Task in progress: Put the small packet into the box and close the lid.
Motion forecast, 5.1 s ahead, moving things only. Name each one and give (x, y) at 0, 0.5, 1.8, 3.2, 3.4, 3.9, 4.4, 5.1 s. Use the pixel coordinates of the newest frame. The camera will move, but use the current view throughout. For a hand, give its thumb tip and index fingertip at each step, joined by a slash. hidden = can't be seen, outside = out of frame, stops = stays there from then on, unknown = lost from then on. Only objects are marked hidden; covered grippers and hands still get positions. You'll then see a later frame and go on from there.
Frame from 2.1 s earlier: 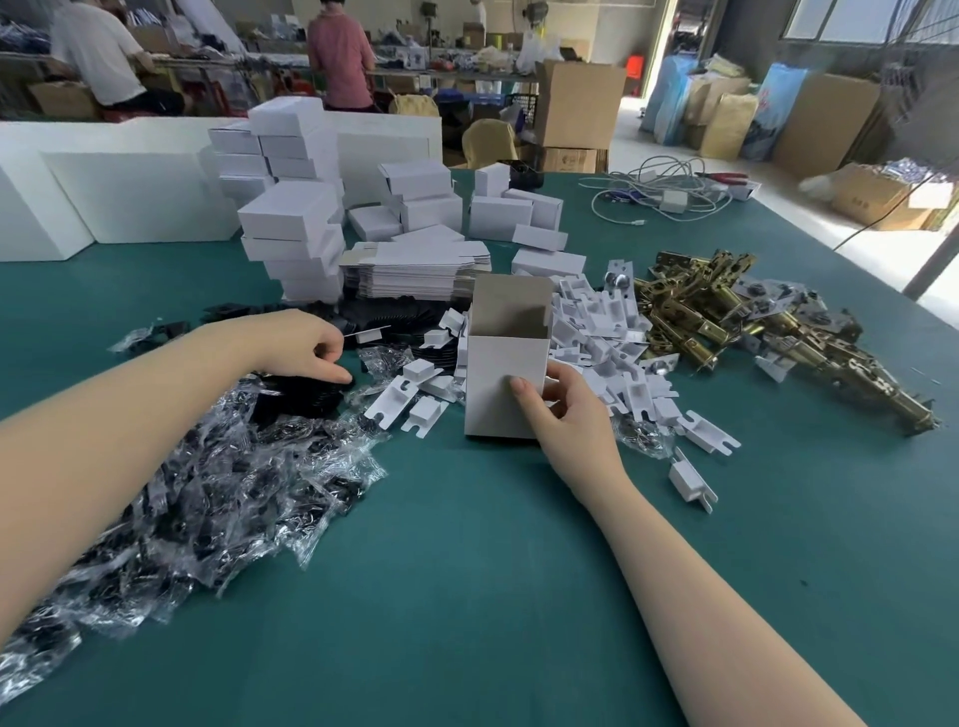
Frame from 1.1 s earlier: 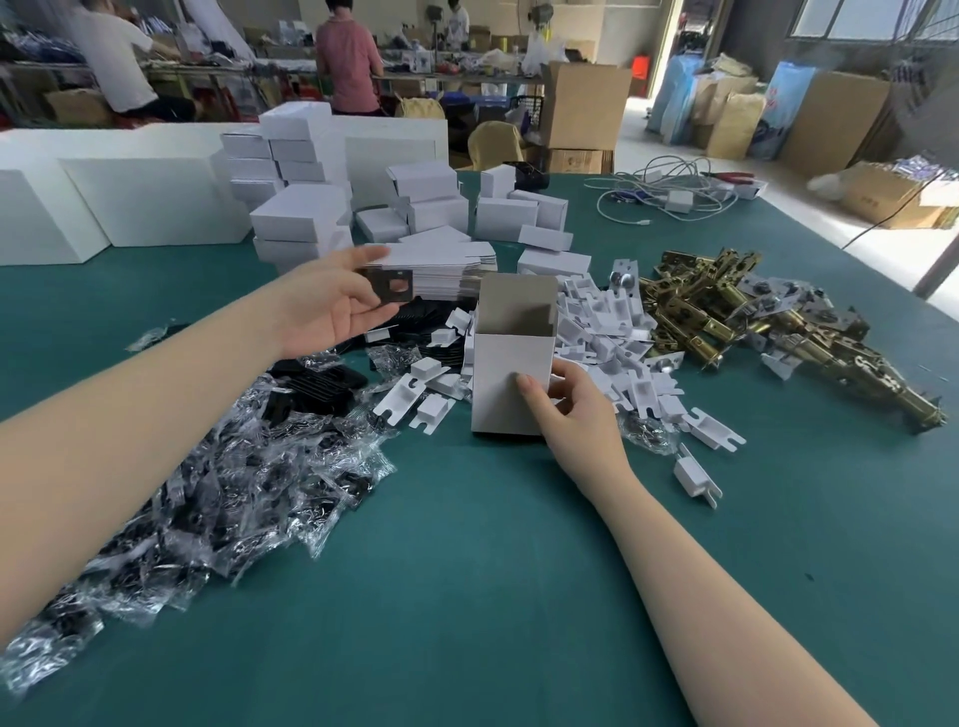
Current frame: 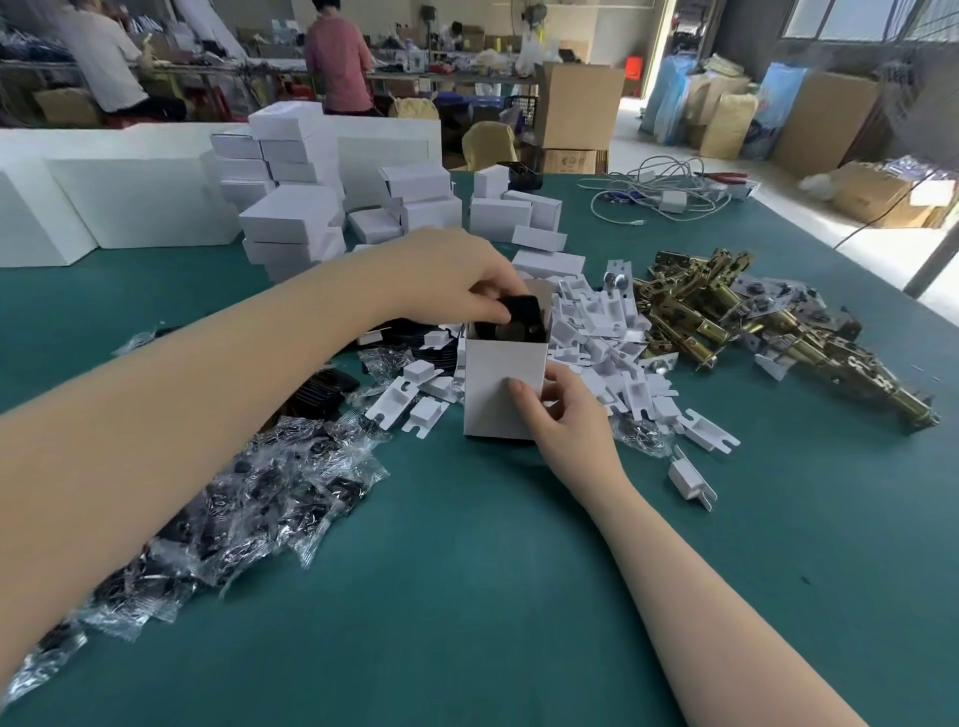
small clear packet: hidden hidden (252, 366) (511, 324) hidden hidden hidden hidden
left hand: (508, 304)/(531, 303) (510, 320)/(530, 343) (244, 379)/(239, 373) (505, 294)/(524, 293) (487, 317)/(517, 328) (473, 351)/(471, 325) (476, 344)/(464, 300) (485, 370)/(485, 349)
right hand: (515, 380)/(521, 375) (514, 377)/(520, 377) (515, 379)/(521, 373) (513, 378)/(519, 374) (514, 378)/(519, 373) (523, 380)/(536, 323) (541, 339)/(550, 305) (531, 367)/(534, 344)

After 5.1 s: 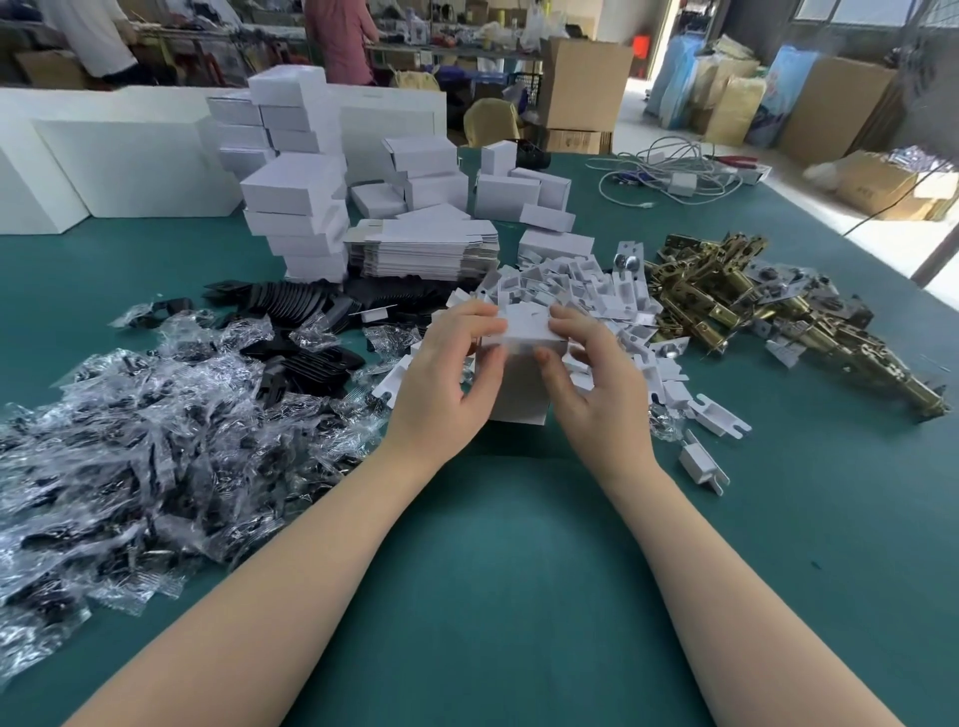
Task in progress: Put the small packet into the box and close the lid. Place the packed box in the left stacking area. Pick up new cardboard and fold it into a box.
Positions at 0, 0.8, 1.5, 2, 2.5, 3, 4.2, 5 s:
white cardboard box: (520, 364) (514, 366) (529, 340) (262, 86) (293, 159) (300, 159) (282, 157) (282, 157)
white folding cardboard box: hidden hidden hidden hidden hidden hidden (539, 286) (518, 317)
left hand: (496, 348)/(497, 327) (487, 338)/(494, 325) (506, 377)/(500, 336) (226, 65)/(242, 82) (256, 124)/(257, 153) (247, 131)/(248, 153) (501, 286)/(519, 300) (489, 328)/(539, 319)
right hand: (545, 346)/(547, 323) (540, 348)/(538, 330) (525, 391)/(602, 299) (507, 388)/(511, 350) (507, 394)/(499, 374) (508, 394)/(501, 373) (554, 376)/(548, 381) (504, 386)/(519, 318)

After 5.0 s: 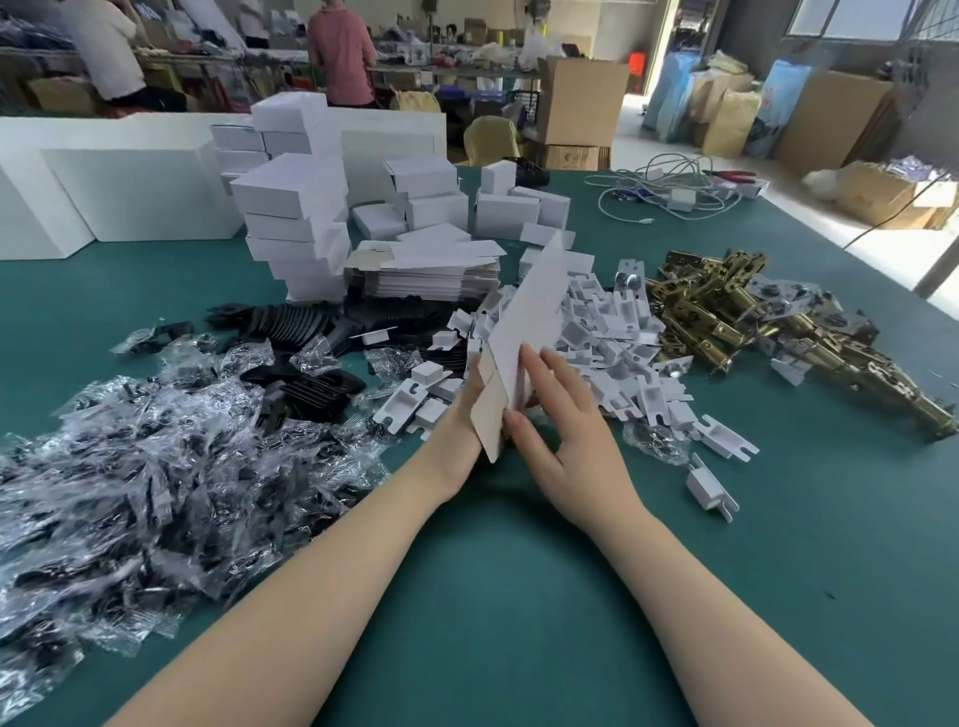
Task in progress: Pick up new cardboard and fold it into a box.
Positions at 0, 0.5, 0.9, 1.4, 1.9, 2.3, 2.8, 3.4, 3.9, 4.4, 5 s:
white folding cardboard box: (520, 342) (524, 354) (535, 324) (529, 332) (530, 336) (529, 343) (529, 349) (523, 375) (525, 385) (533, 385) (518, 347)
left hand: (491, 352)/(541, 343) (501, 373)/(520, 360) (498, 388)/(507, 365) (511, 374)/(513, 360) (522, 397)/(535, 379) (495, 410)/(478, 318) (508, 358)/(502, 324) (524, 376)/(520, 365) (498, 369)/(512, 374) (495, 363)/(497, 387) (544, 422)/(470, 332)
right hand: (506, 411)/(520, 343) (518, 401)/(551, 345) (536, 396)/(572, 346) (525, 390)/(569, 342) (553, 397)/(574, 348) (573, 394)/(557, 350) (565, 387)/(541, 364) (547, 372)/(538, 382) (555, 375)/(568, 422) (571, 371)/(584, 422) (549, 384)/(574, 347)

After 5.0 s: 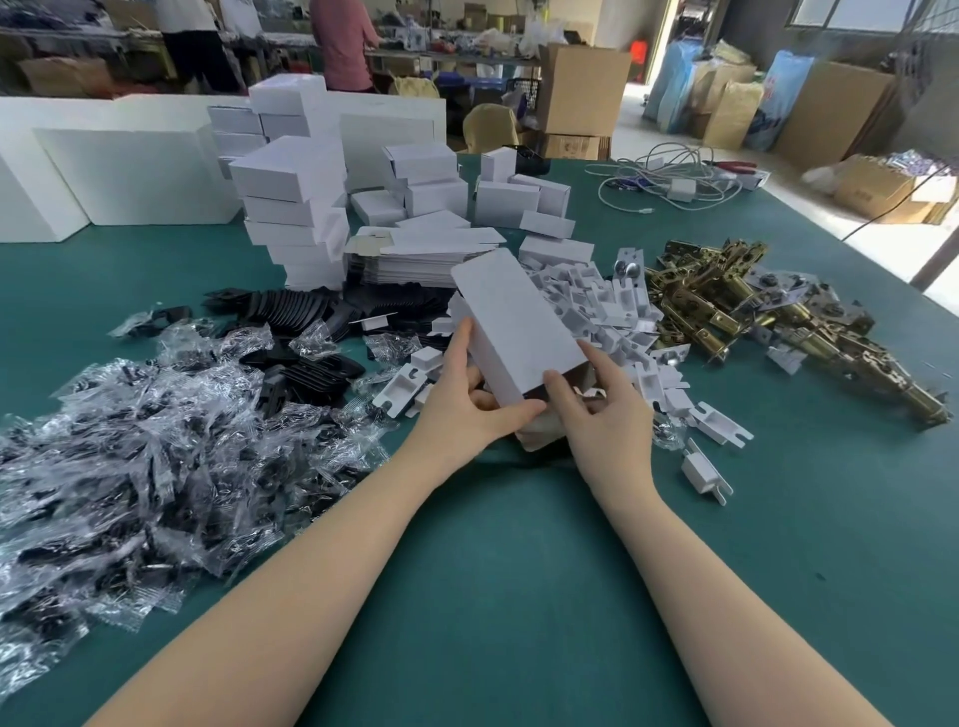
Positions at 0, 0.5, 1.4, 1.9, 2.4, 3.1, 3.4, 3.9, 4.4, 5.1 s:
white folding cardboard box: (518, 333) (527, 337) (535, 351) (532, 351) (522, 344) (530, 342) (531, 339) (532, 342) (528, 346) (527, 319)
left hand: (543, 407)/(471, 318) (497, 367)/(484, 322) (522, 393)/(525, 360) (519, 384)/(520, 361) (501, 362)/(503, 339) (536, 392)/(526, 350) (530, 385)/(522, 342) (516, 366)/(528, 351) (512, 359)/(519, 357) (532, 395)/(525, 331)
right hand: (548, 370)/(574, 333) (548, 386)/(560, 334) (560, 378)/(571, 352) (559, 376)/(570, 362) (536, 407)/(539, 383) (543, 379)/(560, 349) (543, 387)/(550, 372) (547, 377)/(578, 329) (553, 359)/(559, 371) (556, 368)/(589, 336)

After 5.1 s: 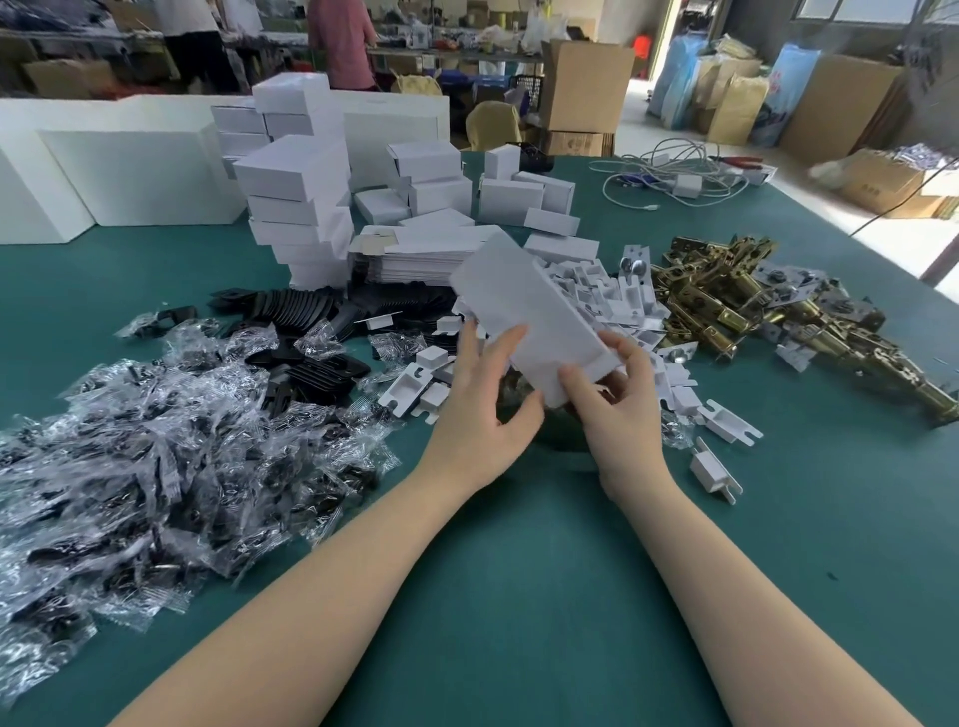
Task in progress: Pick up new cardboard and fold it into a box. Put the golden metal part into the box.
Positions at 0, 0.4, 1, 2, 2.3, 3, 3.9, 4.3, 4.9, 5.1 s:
white folding cardboard box: (532, 318) (528, 376) (527, 373) (509, 360) (549, 348) (540, 349) (543, 375) stops
left hand: (538, 394)/(530, 330) (533, 425)/(522, 320) (536, 415)/(512, 321) (524, 402)/(488, 309) (557, 397)/(496, 296) (550, 399)/(522, 355) (545, 424)/(538, 371) (548, 418)/(540, 366) stops
right hand: (561, 367)/(595, 335) (555, 370)/(567, 334) (564, 364)/(566, 321) (545, 385)/(551, 333) (599, 350)/(619, 314) (577, 360)/(551, 359) (697, 307)/(683, 301) (701, 306)/(706, 313) (733, 369)/(727, 357) (724, 368)/(717, 350)

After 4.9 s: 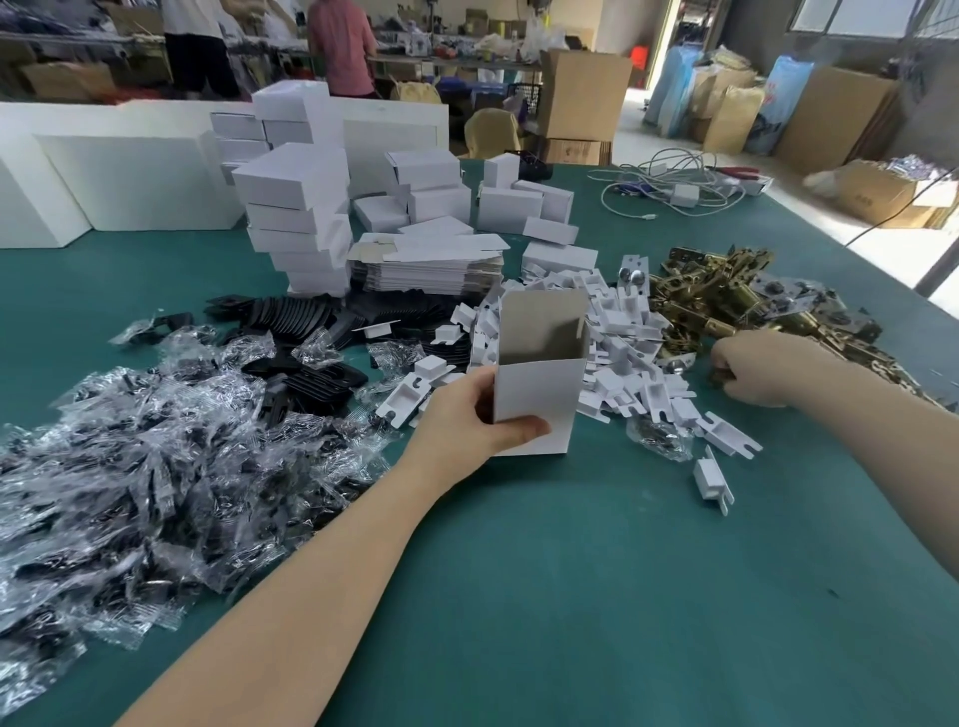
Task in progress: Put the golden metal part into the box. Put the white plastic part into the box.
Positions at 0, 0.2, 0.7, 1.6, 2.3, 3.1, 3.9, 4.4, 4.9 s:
golden metal latch: (719, 375) (723, 370) (663, 245) hidden hidden hidden hidden hidden hidden
white plastic part: hidden hidden hidden hidden (666, 380) (644, 342) (576, 309) hidden hidden
left hand: (551, 426)/(538, 372) (551, 425)/(538, 372) (532, 417)/(525, 370) (538, 423)/(525, 381) (534, 425)/(525, 378) (535, 424)/(527, 376) (536, 429)/(526, 387) (534, 424)/(526, 385) (413, 314)/(419, 281)
right hand: (732, 380)/(725, 368) (722, 379)/(715, 361) (665, 202)/(684, 176) (543, 325)/(548, 334) (645, 398)/(656, 367) (630, 347)/(640, 343) (574, 310)/(590, 320) (521, 378)/(577, 328) (525, 403)/(549, 370)

